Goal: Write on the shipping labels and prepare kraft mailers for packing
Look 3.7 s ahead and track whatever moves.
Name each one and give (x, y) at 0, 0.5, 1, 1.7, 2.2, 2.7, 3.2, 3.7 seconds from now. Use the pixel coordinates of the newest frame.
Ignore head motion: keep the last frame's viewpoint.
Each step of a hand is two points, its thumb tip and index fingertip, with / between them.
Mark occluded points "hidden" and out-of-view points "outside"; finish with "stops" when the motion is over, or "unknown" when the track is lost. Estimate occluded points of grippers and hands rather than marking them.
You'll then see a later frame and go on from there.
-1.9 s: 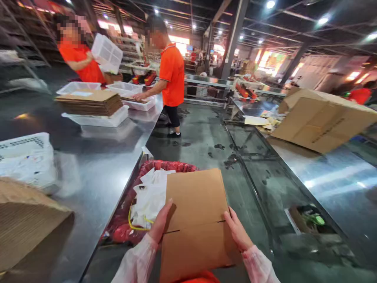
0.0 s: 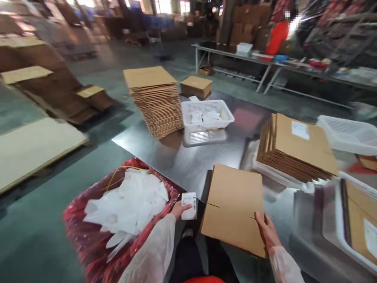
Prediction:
bundle of flat kraft mailers: (234, 209) (225, 188) (223, 188) (233, 193) stops
flat kraft mailer: hidden hidden hidden hidden (215, 193) (228, 192) (233, 180) (312, 146)
strip of shipping labels: (189, 206) (187, 211) (194, 223) (220, 215) (213, 205) (208, 197) (205, 185) (212, 200)
left hand: (191, 202)/(191, 202) (188, 199)/(189, 201) (198, 218)/(197, 218) (225, 213)/(224, 211) unknown
right hand: (254, 210)/(255, 207) (240, 192)/(240, 190) (230, 196)/(234, 191) (226, 191)/(227, 195) (226, 172)/(232, 161) (219, 193)/(218, 182) (264, 204)/(270, 192) (313, 152)/(310, 149)

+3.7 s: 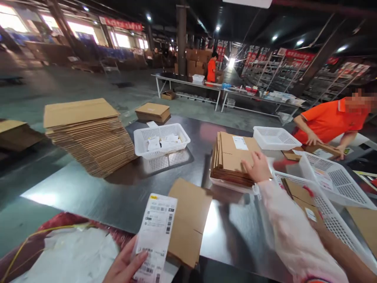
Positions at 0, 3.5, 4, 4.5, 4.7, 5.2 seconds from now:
strip of shipping labels: (154, 240) (191, 248) (182, 247) (170, 247) (170, 240) (169, 241)
right hand: (238, 161)/(239, 158) (180, 249)/(181, 242) (182, 245)/(183, 239) (188, 198)/(190, 200) (188, 189)/(190, 190) (189, 188)/(191, 190)

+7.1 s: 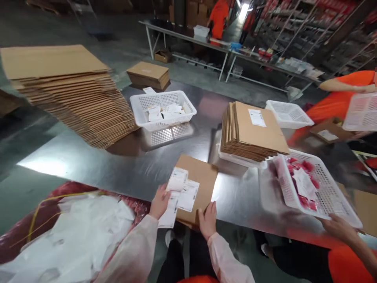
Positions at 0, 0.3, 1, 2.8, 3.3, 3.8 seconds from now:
flat kraft mailer: (194, 191) (184, 172) (264, 129) (264, 129) hidden hidden
flat kraft mailer: hidden hidden (189, 189) (193, 189) (269, 125) (281, 130)
strip of shipping labels: (173, 197) (173, 206) (176, 243) (172, 186) (167, 199) (193, 215)
right hand: (201, 208)/(211, 202) (223, 201)/(227, 185) (182, 232)/(177, 230) (196, 205)/(201, 196) (297, 133)/(301, 128) unknown

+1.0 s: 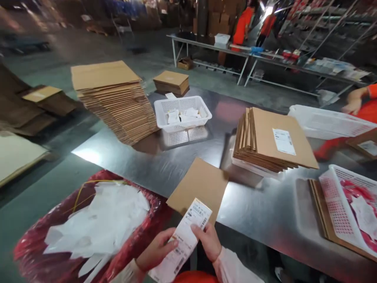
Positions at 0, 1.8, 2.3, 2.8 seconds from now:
flat kraft mailer: (199, 190) (203, 192) (287, 133) (299, 139)
strip of shipping labels: (183, 240) (183, 186) (178, 196) (200, 215)
left hand: (180, 237)/(186, 228) (185, 182)/(183, 188) (174, 194)/(176, 191) (193, 221)/(198, 212)
right hand: (189, 230)/(185, 228) (204, 207)/(210, 200) (320, 143)/(326, 139) unknown

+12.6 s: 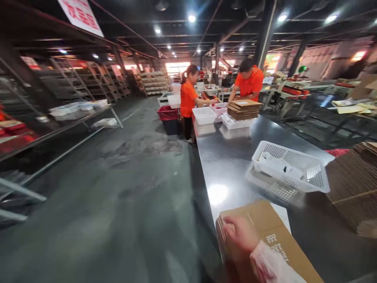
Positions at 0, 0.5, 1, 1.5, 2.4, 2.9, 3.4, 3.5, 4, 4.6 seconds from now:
white plastic basket of paper slips: (290, 167) (284, 162) (255, 155) (225, 153) stops
white paper slip: hidden hidden hidden (216, 152) (220, 149) (220, 149) (222, 149) (223, 150) (231, 164) (224, 150)
white paper slip: hidden hidden hidden hidden (222, 152) (225, 154) (228, 158) (236, 164) (244, 175) (225, 152)

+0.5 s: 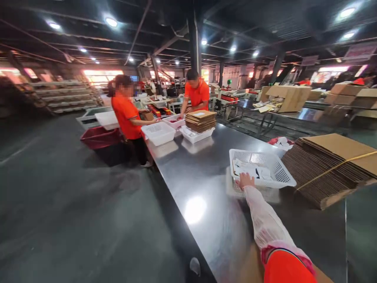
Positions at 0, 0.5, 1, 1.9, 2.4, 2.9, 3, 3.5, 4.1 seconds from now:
white plastic basket of paper slips: (260, 169) (232, 169) (200, 176) stops
white paper slip: hidden hidden (189, 178) (192, 173) (192, 172) (194, 171) (195, 173) (210, 187) (198, 173)
white paper slip: hidden hidden hidden (196, 176) (200, 178) (206, 183) (218, 187) (233, 200) (199, 175)
right hand: (236, 180)/(237, 175) (205, 183)/(204, 178) (181, 187)/(180, 185) (193, 178)/(194, 182) (202, 174)/(202, 179) (211, 180)/(213, 186) (221, 183)/(224, 192) (235, 196)/(242, 209) (201, 174)/(202, 179)

